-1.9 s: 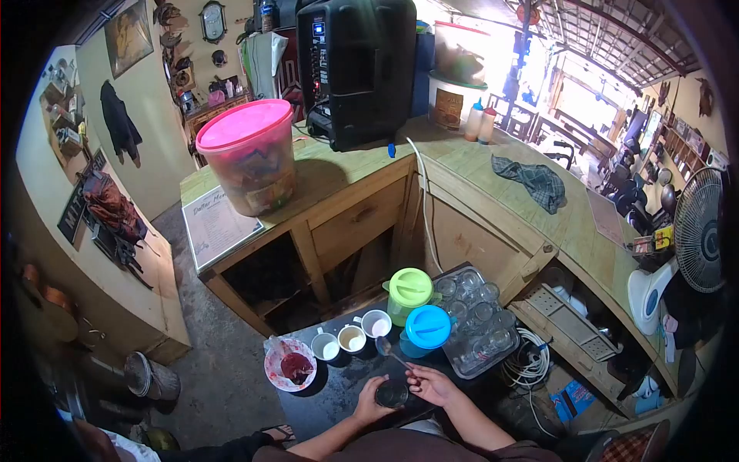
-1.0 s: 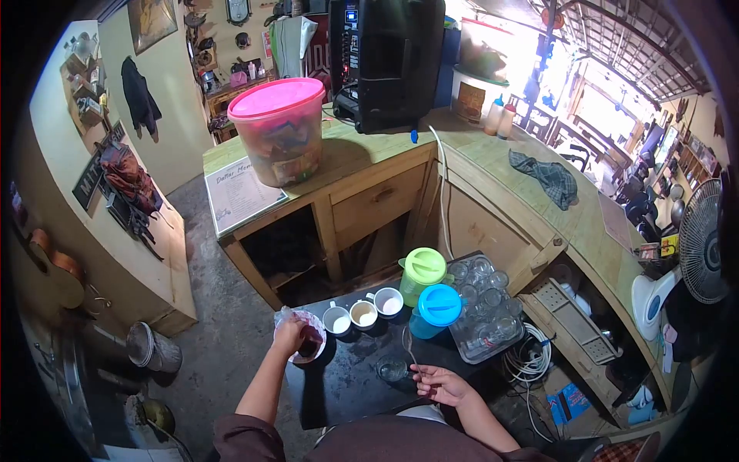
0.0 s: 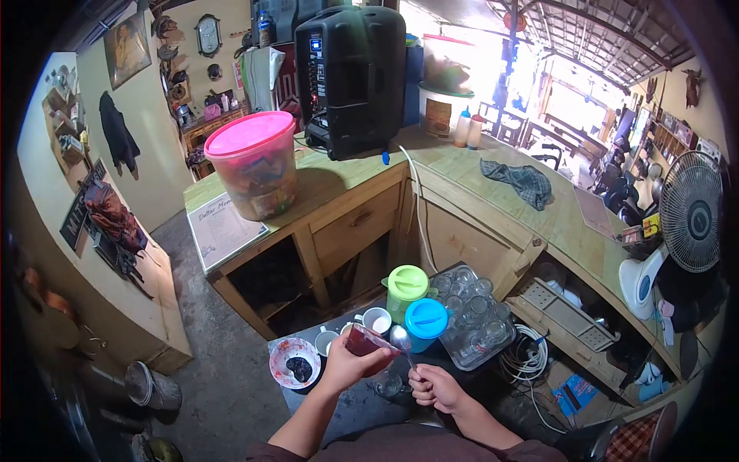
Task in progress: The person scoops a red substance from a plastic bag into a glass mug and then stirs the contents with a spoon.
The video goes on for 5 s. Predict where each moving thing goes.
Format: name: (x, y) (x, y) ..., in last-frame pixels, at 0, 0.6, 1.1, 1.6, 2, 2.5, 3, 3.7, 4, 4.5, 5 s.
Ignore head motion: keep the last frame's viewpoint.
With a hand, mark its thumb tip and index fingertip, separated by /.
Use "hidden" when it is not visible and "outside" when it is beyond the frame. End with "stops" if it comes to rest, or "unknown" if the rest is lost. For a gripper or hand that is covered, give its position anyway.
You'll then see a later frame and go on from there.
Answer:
metal spoon: (408, 353) (399, 358) (397, 363) (398, 365) (398, 364) (398, 363) (400, 363) (406, 373) (421, 377) (475, 370) (504, 336)
clear glass mug: (389, 386) (389, 386) (389, 386) (389, 386) (389, 386) (389, 386) (389, 386) (389, 386) (383, 386) (413, 371) (513, 326)
plastic bag of red paste: (366, 344) (362, 346) (357, 347) (356, 338) (357, 342) (352, 335) (354, 339) (293, 358) stops
left hand: (388, 351)/(376, 337) (377, 346)/(368, 333) (373, 344)/(364, 334) (368, 332)/(359, 328) (371, 338)/(361, 331) (364, 329)/(355, 327) (365, 336)/(357, 332) (311, 374)/(295, 357) (392, 398)/(373, 371) (416, 382)/(397, 347) (468, 357)/(474, 311)

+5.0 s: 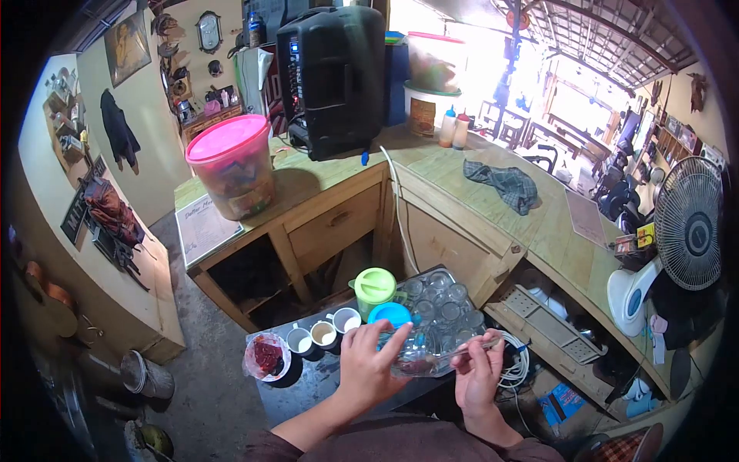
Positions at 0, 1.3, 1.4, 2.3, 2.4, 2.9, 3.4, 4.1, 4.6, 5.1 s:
metal spoon: (448, 352) (497, 328) (500, 325) (485, 333) (495, 325) (480, 329) (461, 342) (492, 340) (493, 332) (477, 322)
clear glass mug: (418, 352) (514, 319) (511, 319) (503, 324) (502, 326) (501, 337) (506, 344) (514, 341) (519, 330) (496, 310)
left hand: (408, 369)/(409, 324) (462, 351)/(473, 301) (460, 350)/(470, 301) (466, 353)/(464, 306) (466, 357)/(461, 310) (453, 372)/(457, 316) (416, 375)/(467, 341) (451, 386)/(469, 333) (463, 374)/(467, 320) (447, 337)/(463, 289)
right hand: (475, 341)/(486, 332) (516, 307)/(524, 303) (523, 303)/(530, 299) (489, 333)/(488, 329) (506, 325)/(508, 319) (502, 323)/(499, 316) (486, 336)/(474, 332) (505, 338)/(505, 330) (500, 333)/(498, 325) (506, 317)/(487, 323)

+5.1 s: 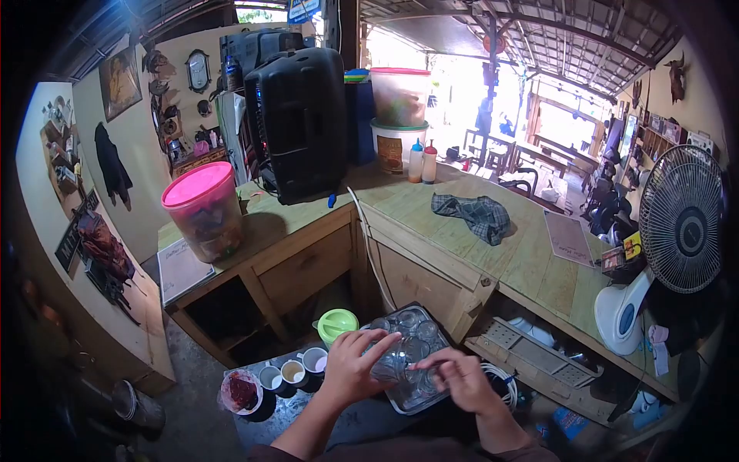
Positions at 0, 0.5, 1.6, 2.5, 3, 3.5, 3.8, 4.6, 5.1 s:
metal spoon: (413, 366) (429, 359) (433, 369) (436, 368) (426, 375) (408, 397) (415, 399) (414, 400) (438, 378)
clear glass mug: (390, 362) (391, 348) (400, 371) (405, 392) (395, 409) (391, 407) (399, 406) (400, 404) (407, 400)
left hand: (391, 379)/(398, 333) (391, 371)/(391, 330) (399, 389)/(398, 346) (377, 412)/(420, 373) (341, 414)/(434, 407) (356, 427)/(425, 394) (370, 435)/(427, 388) (377, 435)/(425, 367) (398, 433)/(416, 354)
right hand: (444, 361)/(428, 367) (483, 337)/(447, 346) (453, 383)/(447, 380) (444, 365)/(454, 352) (442, 384)/(444, 366) (417, 407)/(418, 394) (425, 400)/(431, 387) (417, 407)/(420, 391) (454, 392)/(455, 380)

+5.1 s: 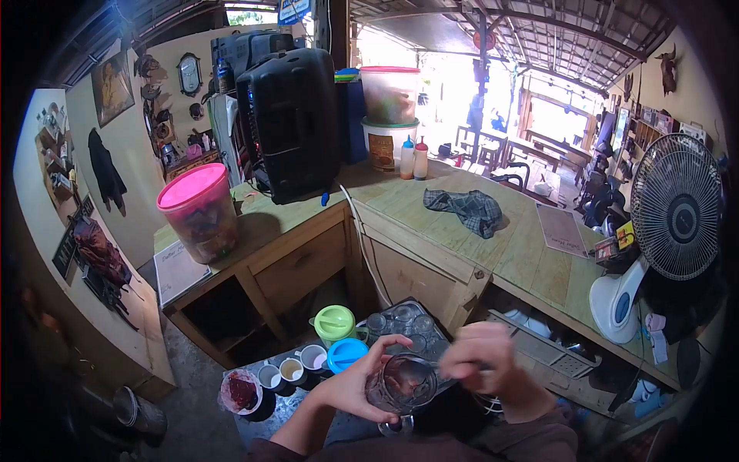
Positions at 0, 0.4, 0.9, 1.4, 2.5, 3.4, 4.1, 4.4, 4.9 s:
metal spoon: (432, 364) (413, 369) (433, 364) (436, 351) (394, 374) (363, 387) (328, 389) (323, 391) (329, 394)
clear glass mug: (402, 386) (396, 371) (392, 357) (387, 349) (320, 404) (316, 411) stops
plastic bag of red paste: (240, 390) (240, 390) (240, 390) (240, 390) (240, 390) (243, 386) (248, 378) (260, 388) (261, 395)
left hand: (396, 423)/(411, 344) (402, 399)/(394, 326) (388, 364)/(391, 328) (388, 367)/(386, 327) (340, 418)/(324, 395) (246, 393)/(234, 388) (254, 385)/(242, 369) (281, 402)/(241, 359) (277, 400)/(232, 367)
right hand: (448, 376)/(449, 366) (425, 376)/(422, 367) (446, 370)/(436, 360) (478, 342)/(453, 341) (422, 381)/(409, 377) (391, 393)/(376, 389) (368, 388)/(349, 389) stops

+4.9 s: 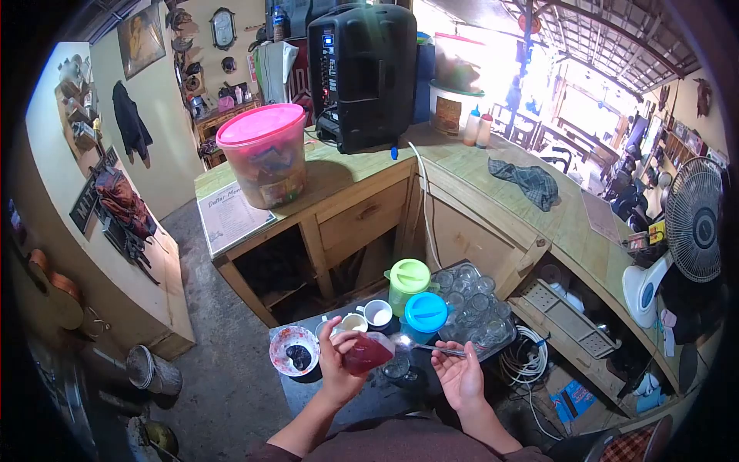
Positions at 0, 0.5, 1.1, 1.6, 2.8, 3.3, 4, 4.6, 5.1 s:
metal spoon: (427, 346) (430, 345) (429, 346) (426, 351) (427, 354) (431, 355) (435, 354) (441, 352) (445, 359)
plastic bag of red paste: (366, 352) (352, 344) (364, 360) (374, 361) (365, 363) (358, 360) (365, 356) (374, 356) (307, 346)
left hand: (376, 357)/(338, 321) (357, 356)/(348, 327) (367, 359)/(371, 342) (377, 355)/(383, 356) (371, 357)/(376, 359) (365, 349)/(368, 351) (367, 345)/(373, 351) (376, 349)/(382, 349) (316, 350)/(302, 340)
right hand: (472, 342)/(449, 344) (476, 339)/(454, 343) (476, 344)/(454, 347) (472, 349)/(447, 352) (476, 354)/(450, 356) (480, 353)/(454, 356) (485, 351)/(457, 354) (487, 350)/(463, 351) (488, 355)/(467, 357)

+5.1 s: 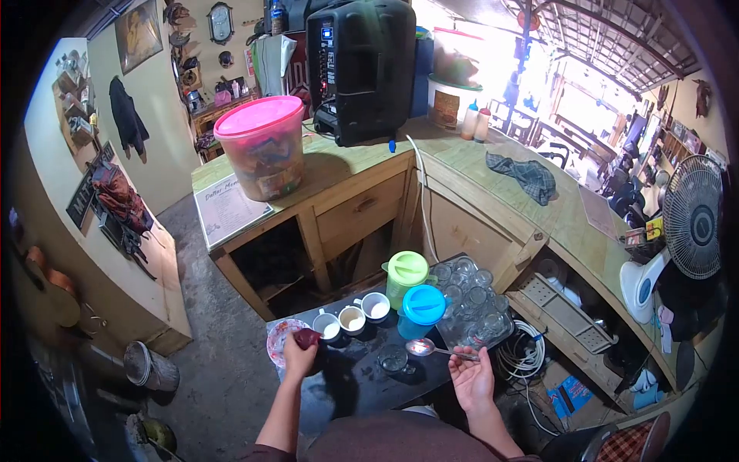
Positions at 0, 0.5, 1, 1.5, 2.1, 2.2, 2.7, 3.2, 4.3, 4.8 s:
metal spoon: (443, 351) (445, 355) (436, 361) (426, 356) (431, 353) (446, 351) (437, 360) (432, 366) (432, 354) (433, 353)
clear glass mug: (395, 363) (395, 363) (407, 354) (407, 352) (411, 355) (405, 352) (407, 356) (408, 368) (407, 383) (413, 371)
left hand: (314, 343)/(300, 333) (387, 380)/(374, 346) (410, 369)/(403, 334) (399, 369)/(403, 328) (405, 374)/(410, 330) (401, 370)/(403, 327) (405, 377)/(407, 332) (410, 397)/(408, 342) (395, 413)/(426, 359) (406, 406)/(423, 342)
right hand: (487, 347)/(466, 349) (483, 350)/(471, 350) (472, 363)/(462, 364) (466, 350)/(454, 351) (454, 341)/(440, 353) (481, 326)/(464, 341) (449, 358)/(448, 357) (451, 369)/(449, 367) (458, 348)/(448, 346) (450, 350)/(447, 350)

